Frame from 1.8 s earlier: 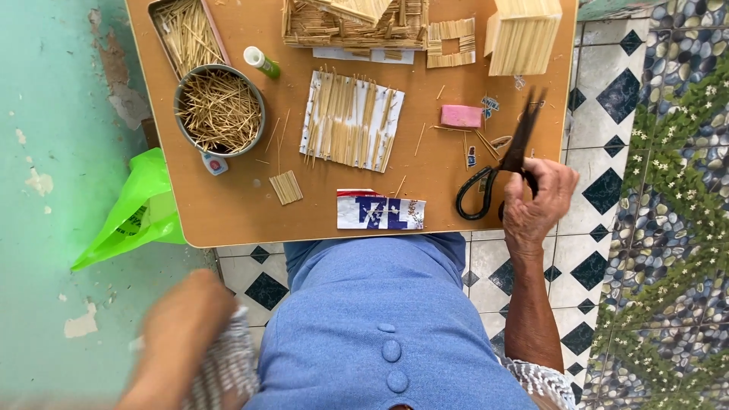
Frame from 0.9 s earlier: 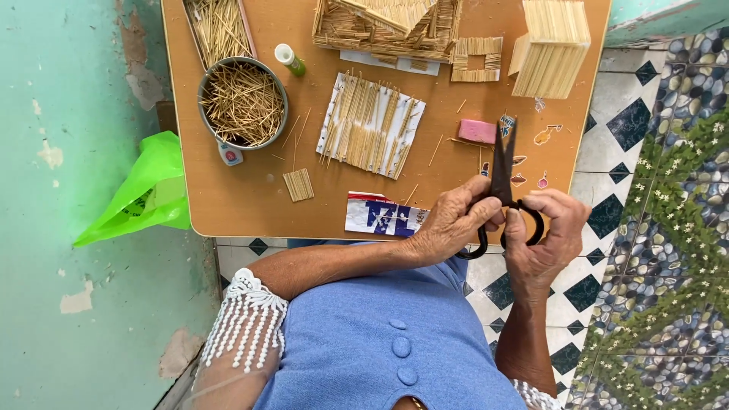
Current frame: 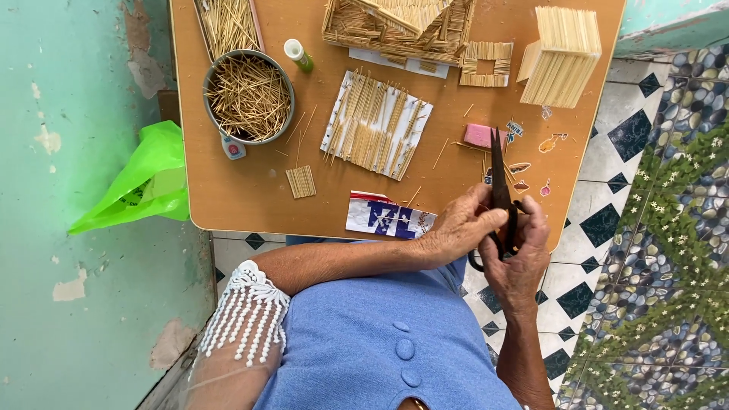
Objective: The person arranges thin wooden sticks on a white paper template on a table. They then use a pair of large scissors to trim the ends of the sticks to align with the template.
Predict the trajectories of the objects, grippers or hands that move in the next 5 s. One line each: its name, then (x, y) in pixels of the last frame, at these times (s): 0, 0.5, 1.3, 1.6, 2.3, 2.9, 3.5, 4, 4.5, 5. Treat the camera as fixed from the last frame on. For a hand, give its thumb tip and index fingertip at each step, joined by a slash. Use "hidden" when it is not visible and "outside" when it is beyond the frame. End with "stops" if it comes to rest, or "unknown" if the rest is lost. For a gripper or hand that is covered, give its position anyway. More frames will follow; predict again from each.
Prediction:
large black scissors: (501, 196) (508, 199) (473, 196) (476, 185) (469, 181) stops
thin wooden stick: (441, 154) (441, 154) (441, 154) (441, 154) (441, 154) (440, 149) (435, 163) (447, 167) (437, 166) (449, 172)
left hand: (508, 212)/(506, 202) (486, 259)/(496, 225) (438, 252)/(432, 240) (427, 227)/(426, 217) (434, 216)/(437, 184) (434, 222)/(437, 183) (431, 221)/(437, 185) (444, 188)/(443, 175) (429, 163)/(433, 164) (443, 182)/(448, 183)
right hand: (484, 230)/(530, 200) (489, 227)/(526, 194) (469, 219)/(496, 192) (462, 217)/(494, 188) (458, 203)/(486, 177) (441, 150)/(447, 134) (436, 151)/(444, 148) (447, 161)/(464, 162) (486, 180)/(498, 175) (491, 212)/(500, 193)

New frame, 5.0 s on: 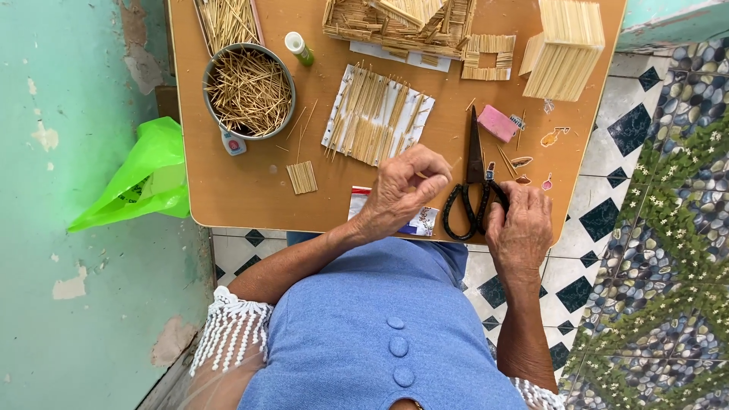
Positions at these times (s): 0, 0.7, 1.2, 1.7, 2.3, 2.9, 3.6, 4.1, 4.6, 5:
large black scissors: (475, 173) (475, 173) (483, 175) (492, 178) (491, 189) (498, 202) (483, 212) (504, 171) (503, 149) (499, 136)
thin wooden stick: (452, 166) (475, 186) (489, 192) (497, 199) (498, 198) (488, 193) (474, 186) (413, 135) hidden hidden
left hand: (446, 176)/(452, 177) (467, 194)/(468, 193) (480, 197)/(479, 199) (488, 202)/(484, 203) (486, 200)/(485, 205) (505, 214)/(501, 218) (466, 205)/(467, 209) (414, 144)/(415, 150) (398, 165)/(400, 166) (424, 179)/(426, 181)
right hand: (493, 206)/(503, 187) (505, 199)/(509, 194) (512, 205)/(518, 200) (526, 210)/(533, 206) (518, 214)/(525, 207) (496, 202)/(501, 162) (483, 209)/(484, 177) (498, 195)/(495, 175) (520, 139)/(512, 123) (495, 111)/(492, 98)

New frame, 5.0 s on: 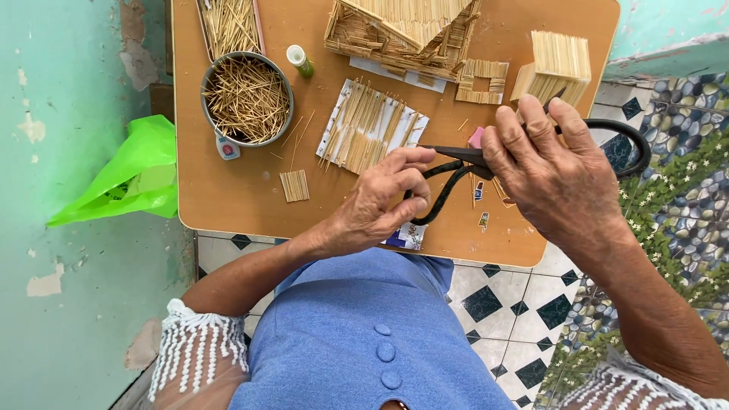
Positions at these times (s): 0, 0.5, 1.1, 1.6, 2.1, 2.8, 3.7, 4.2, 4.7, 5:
large black scissors: (497, 162) (511, 168) (523, 171) (533, 186) (554, 187) (542, 183) (521, 176) stops
left hand: (421, 198)/(423, 200) (451, 195)/(454, 204) (466, 202)/(469, 208) (426, 195)/(429, 196) (435, 191)/(447, 186) (366, 149)/(378, 133) (354, 134)/(372, 125) (357, 137)/(378, 122) (364, 137)/(378, 127) (362, 142)/(379, 129)
right hand: (493, 136)/(491, 124) (517, 157)/(504, 125) (543, 199)/(518, 166) (534, 176)/(530, 171) (562, 179)/(559, 172) (547, 173)/(542, 168) (522, 167)/(518, 163) stops

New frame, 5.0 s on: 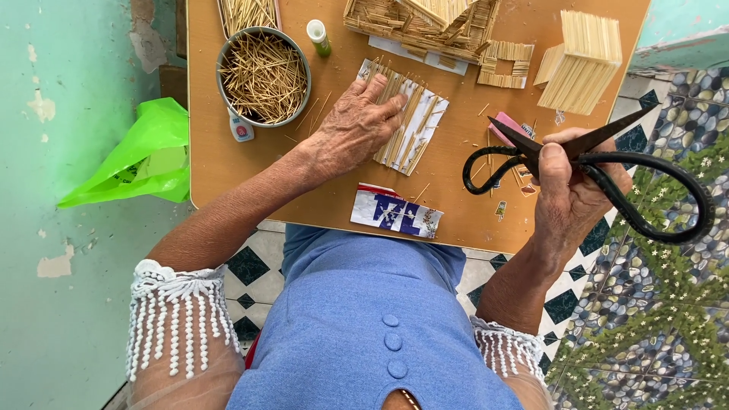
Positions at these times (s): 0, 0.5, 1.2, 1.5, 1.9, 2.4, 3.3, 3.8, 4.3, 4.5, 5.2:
large black scissors: (554, 156) (552, 156) (554, 159) (554, 159) (554, 159) (544, 132) (501, 105) stops
left hand: (380, 126)/(398, 112) (381, 126)/(393, 117) (380, 121)/(395, 113) (383, 125)/(396, 118) (379, 128)/(398, 117) (380, 130)/(406, 115) (398, 139)/(419, 117) stops
right hand: (555, 146)/(549, 144) (556, 144)/(548, 144) (557, 147)/(551, 146) (557, 147)/(551, 146) (557, 148)/(553, 146) (540, 117)/(533, 115) (495, 92)/(492, 92) (496, 90)/(493, 90) (482, 95)/(486, 95) (474, 101)/(479, 98) (477, 101)/(478, 99)

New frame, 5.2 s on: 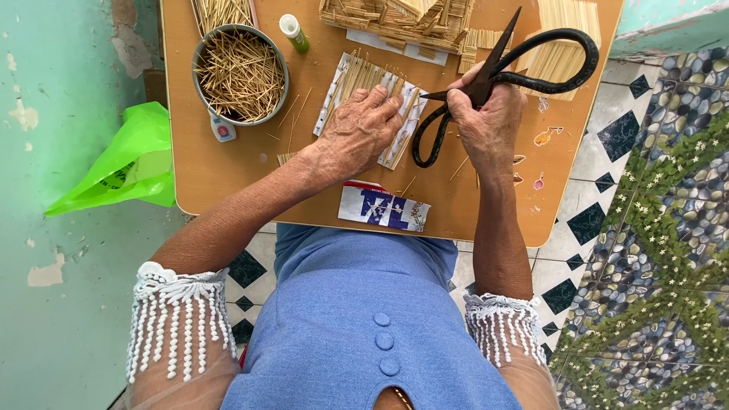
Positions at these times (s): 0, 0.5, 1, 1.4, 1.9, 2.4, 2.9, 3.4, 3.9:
large black scissors: (476, 90) (480, 89) (477, 87) (466, 84) (439, 85) (454, 81) (454, 86) (452, 92) (445, 96)
white paper template with sticks: (371, 110) (371, 110) (371, 110) (371, 110) (371, 110) (371, 110) (371, 110) (372, 119) (372, 142)
left hand: (383, 130)/(397, 115) (382, 134)/(396, 117) (382, 129)/(395, 115) (385, 124)/(397, 112) (400, 136)/(396, 127) (368, 107)/(370, 98) (381, 72)/(404, 51) (376, 84)/(389, 72) (382, 95)/(382, 87)
right hand: (453, 90)/(454, 88) (457, 88)/(457, 86) (453, 86)/(456, 85) (450, 84)/(455, 75) (433, 96)/(432, 74) (443, 89)/(444, 75) (441, 95)/(442, 80) (439, 101)/(441, 86) (434, 107)/(436, 91)

